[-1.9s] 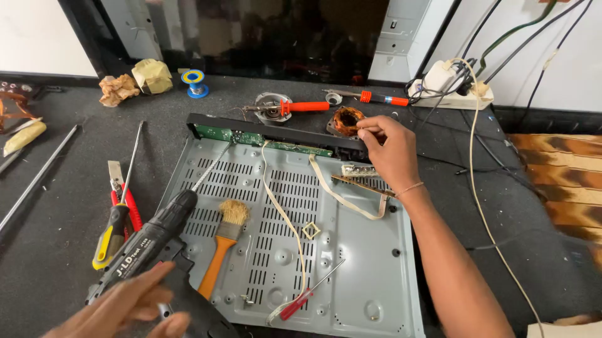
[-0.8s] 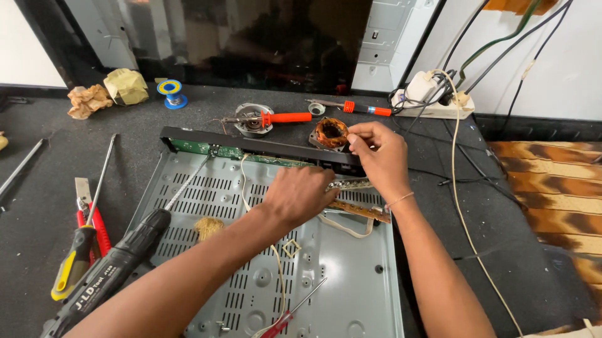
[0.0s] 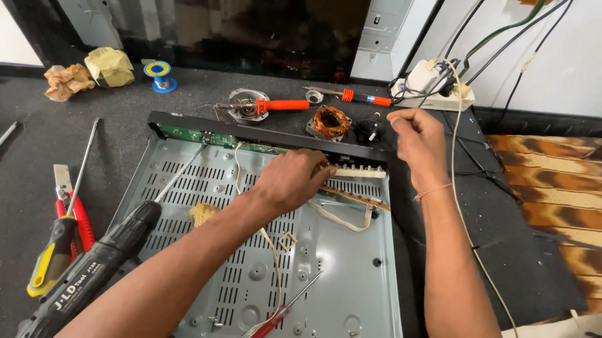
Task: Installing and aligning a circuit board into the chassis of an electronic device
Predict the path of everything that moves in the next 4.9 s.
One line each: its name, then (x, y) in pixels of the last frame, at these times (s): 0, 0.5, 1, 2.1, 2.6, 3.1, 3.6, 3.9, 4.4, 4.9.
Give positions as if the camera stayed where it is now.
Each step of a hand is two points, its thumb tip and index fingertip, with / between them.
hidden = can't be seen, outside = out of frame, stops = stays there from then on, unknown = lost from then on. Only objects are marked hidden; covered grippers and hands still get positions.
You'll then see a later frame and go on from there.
white plastic button strip: (357, 173) (355, 167) (356, 164) stops
left hand: (333, 171)/(326, 170) (332, 166)/(321, 170) (329, 161)/(321, 169) (333, 165)/(325, 163) (330, 171)/(323, 165) (325, 170)/(325, 163) (325, 168)/(324, 164) (323, 169)/(318, 163) stops
right hand: (396, 121)/(388, 118) (390, 124)/(394, 132) (404, 116)/(394, 122) (379, 173)/(382, 161) (379, 173)/(382, 163) (376, 174)/(376, 161) (377, 174)/(378, 163) (376, 172)/(376, 158) (372, 175)/(374, 160) (368, 177)/(376, 159)

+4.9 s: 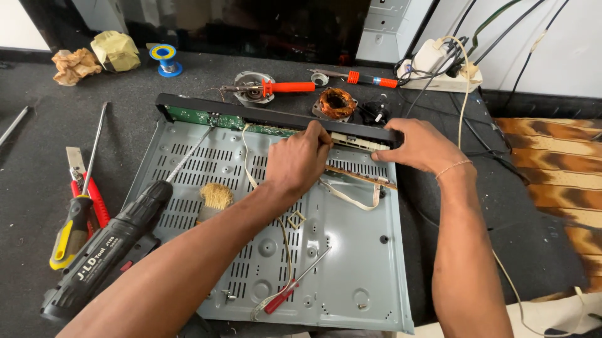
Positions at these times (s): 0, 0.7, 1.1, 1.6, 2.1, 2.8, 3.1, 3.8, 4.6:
left hand: (326, 150)/(323, 144) (326, 147)/(321, 147) (330, 149)/(319, 138) (322, 151)/(323, 141) (312, 146)/(323, 140) (323, 141)/(322, 129) (328, 139)/(322, 125) (332, 138)/(323, 121) (247, 261)/(249, 240)
right hand: (375, 157)/(382, 140) (382, 154)/(388, 134) (382, 152)/(388, 134) (383, 151)/(388, 133) (383, 152)/(387, 133) (380, 147)/(385, 134) (381, 144)/(382, 131) (374, 146)/(375, 130) (415, 120)/(399, 110)

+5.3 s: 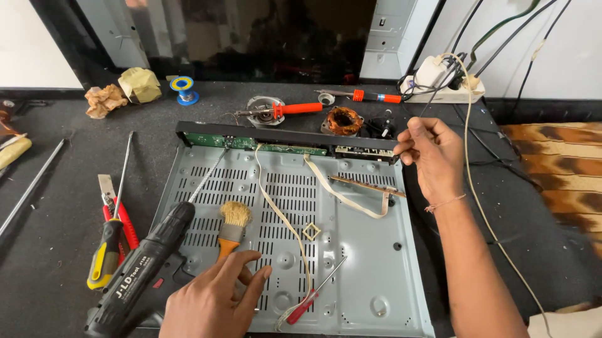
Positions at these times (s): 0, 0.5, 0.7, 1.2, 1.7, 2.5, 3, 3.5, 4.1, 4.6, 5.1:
left hand: (267, 273)/(255, 265) (268, 276)/(257, 265) (268, 276)/(258, 263) (272, 274)/(263, 266) (276, 274)/(265, 267) (281, 272)/(267, 268) (277, 273)/(263, 266) (274, 276)/(261, 268) (278, 271)/(262, 264) (280, 273)/(266, 267) (277, 277)/(264, 267)
right hand: (413, 120)/(410, 128) (405, 128)/(404, 133) (405, 128)/(399, 130) (408, 129)/(402, 127) (425, 139)/(410, 126) (422, 155)/(424, 134) (409, 137)/(403, 139) (387, 162)/(379, 165) (389, 181)/(353, 156) (399, 172)/(373, 158) (403, 174)/(387, 158)

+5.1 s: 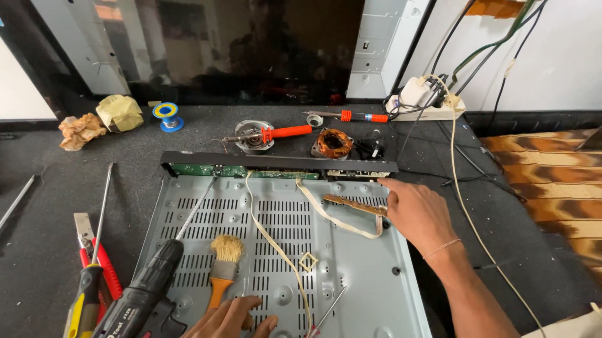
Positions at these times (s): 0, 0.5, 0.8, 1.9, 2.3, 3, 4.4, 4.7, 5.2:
narrow circuit board with ribbon cable: (357, 206) (357, 206) (357, 206) (362, 207) (365, 193) (363, 182) (363, 177) stops
left hand: (276, 313)/(261, 303) (279, 313)/(263, 302) (279, 312)/(262, 301) (300, 261)/(287, 248) (315, 198)/(309, 194) (329, 187)/(314, 194) (332, 182)/(314, 191) (331, 181)/(313, 191) (331, 186)/(313, 193)
right hand: (398, 198)/(381, 182) (396, 200)/(383, 183) (395, 198)/(382, 183) (376, 220)/(375, 212) (381, 201)/(380, 197) (380, 186)/(381, 181) (377, 179)/(396, 175) stops

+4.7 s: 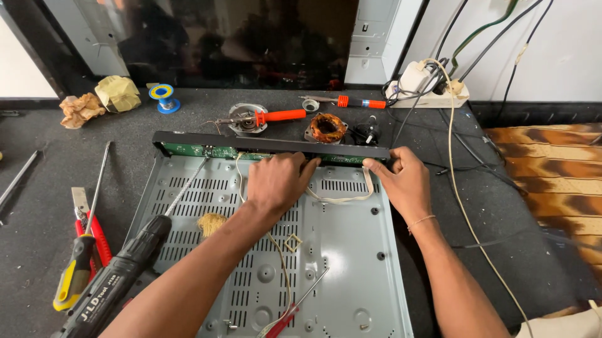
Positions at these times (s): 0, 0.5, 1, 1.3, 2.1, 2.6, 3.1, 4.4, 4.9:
right hand: (368, 162)/(386, 158) (370, 162)/(385, 161) (368, 165)/(385, 160) (368, 164)/(384, 160) (400, 173)/(389, 148) (385, 165)/(387, 151) (367, 176)/(365, 162) (329, 178)/(323, 173) (349, 172)/(344, 162)

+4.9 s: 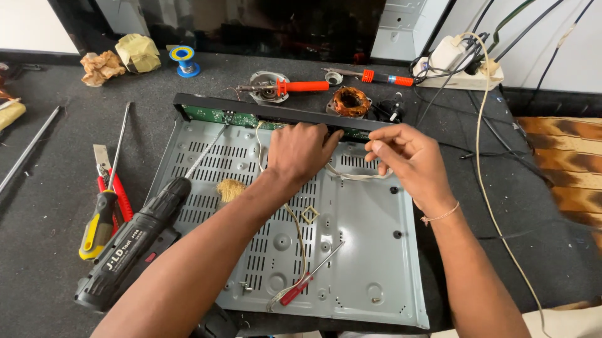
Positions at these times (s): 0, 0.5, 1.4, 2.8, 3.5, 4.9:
left hand: (339, 135)/(318, 146) (343, 141)/(319, 144) (338, 158)/(324, 149) (324, 148)/(335, 146) (343, 136)/(333, 134) (337, 128)/(335, 112)
right hand: (374, 147)/(369, 136) (392, 142)/(388, 132) (398, 137)/(394, 130) (404, 133)/(400, 126) (413, 130)/(413, 123) (392, 137)/(393, 129)

